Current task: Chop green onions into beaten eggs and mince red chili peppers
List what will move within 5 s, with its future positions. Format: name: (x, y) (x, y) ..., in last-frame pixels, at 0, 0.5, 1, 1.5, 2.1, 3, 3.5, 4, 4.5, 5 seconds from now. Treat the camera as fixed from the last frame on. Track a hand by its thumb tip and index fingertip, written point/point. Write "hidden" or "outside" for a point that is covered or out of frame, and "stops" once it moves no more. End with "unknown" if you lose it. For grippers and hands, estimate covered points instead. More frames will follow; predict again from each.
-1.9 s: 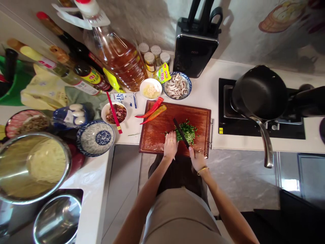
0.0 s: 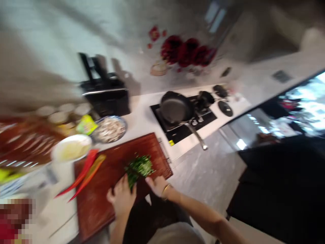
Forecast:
black cleaver: (137, 173) (142, 172) (144, 170) (139, 174) (139, 166) (136, 168) (135, 174) (136, 166) (137, 175) (135, 172)
left hand: (136, 183)/(129, 172) (131, 180)/(135, 173) (130, 181)/(130, 176) (129, 178)/(128, 175) (131, 177)/(130, 176) (128, 178)/(129, 177) (128, 180)/(128, 178) (127, 179)/(127, 179) stops

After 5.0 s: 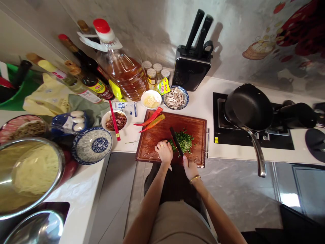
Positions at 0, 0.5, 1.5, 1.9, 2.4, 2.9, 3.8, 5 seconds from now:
black cleaver: (177, 142) (173, 145) (173, 143) (176, 142) (173, 147) (174, 144) (174, 144) (170, 146)
right hand: (185, 156)/(181, 161) (179, 155)/(179, 162) (179, 155)/(178, 162) (184, 155)/(180, 166) (180, 159)/(179, 162) (182, 156)/(179, 163) (182, 158)/(179, 166) (177, 160)/(177, 161)

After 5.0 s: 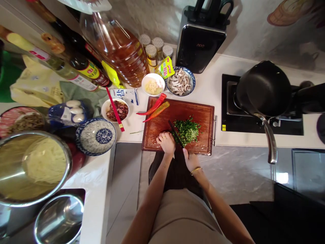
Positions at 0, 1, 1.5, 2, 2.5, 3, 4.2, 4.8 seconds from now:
black cleaver: (176, 135) (175, 138) (178, 130) (172, 136) (180, 126) (172, 138) stops
left hand: (170, 134)/(169, 133) (170, 135)/(168, 134) (167, 136)/(167, 134) (169, 137)/(169, 135) (163, 131)/(166, 133) (168, 142)/(167, 138) stops
right hand: (184, 149)/(183, 150) (182, 149)/(182, 150) (186, 143)/(183, 155) (181, 148)/(181, 149) (188, 139)/(185, 151) (179, 151)/(179, 154) (182, 151)/(181, 153) (183, 150)/(181, 153)

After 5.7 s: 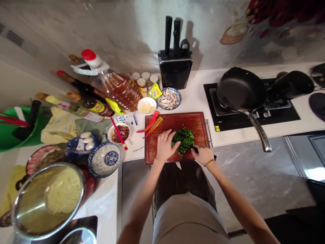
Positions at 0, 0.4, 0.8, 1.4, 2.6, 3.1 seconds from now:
black cleaver: (187, 146) (182, 145) (194, 144) (204, 136) (195, 122) (195, 122)
left hand: (179, 142)/(177, 134) (193, 147)/(199, 144) (186, 138)/(190, 133) (179, 138)/(178, 138) (178, 134)/(179, 129) (164, 141)/(167, 141)
right hand: (192, 149)/(195, 148) (198, 150)/(198, 147) (208, 151)/(206, 149) (216, 150)/(215, 150) (205, 139)/(202, 137) (179, 155)/(178, 153)

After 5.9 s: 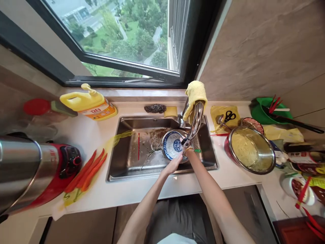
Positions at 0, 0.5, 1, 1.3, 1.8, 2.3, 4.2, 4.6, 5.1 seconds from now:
blue and white patterned dish: (174, 145) (202, 152) (213, 151) (226, 168) (305, 227) outside outside stops

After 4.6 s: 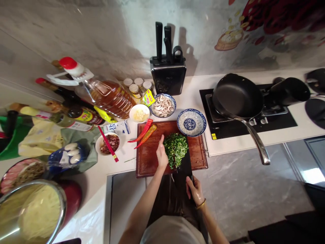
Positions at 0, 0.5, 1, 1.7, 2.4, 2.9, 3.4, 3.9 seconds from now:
black cleaver: (186, 163) (205, 144) (210, 139) (200, 158) (180, 148) (185, 163) (173, 159) (199, 139)
green onions: (176, 148) (170, 143) (170, 151) (170, 151) (167, 153) (169, 152) (172, 148) (188, 121)
left hand: (163, 145)/(163, 136) (203, 140)/(209, 134) (195, 116)/(198, 115) (173, 126)/(176, 122) (158, 149)/(161, 143) (164, 147)/(168, 141) (177, 154)/(173, 143) (200, 123)/(202, 118)
right hand: (187, 177)/(188, 185) (206, 148)/(208, 155) (218, 150)/(221, 157) (208, 182)/(209, 184) (192, 166)/(193, 160) (186, 183)/(185, 189) (170, 178)/(169, 183) (196, 153)/(197, 159)

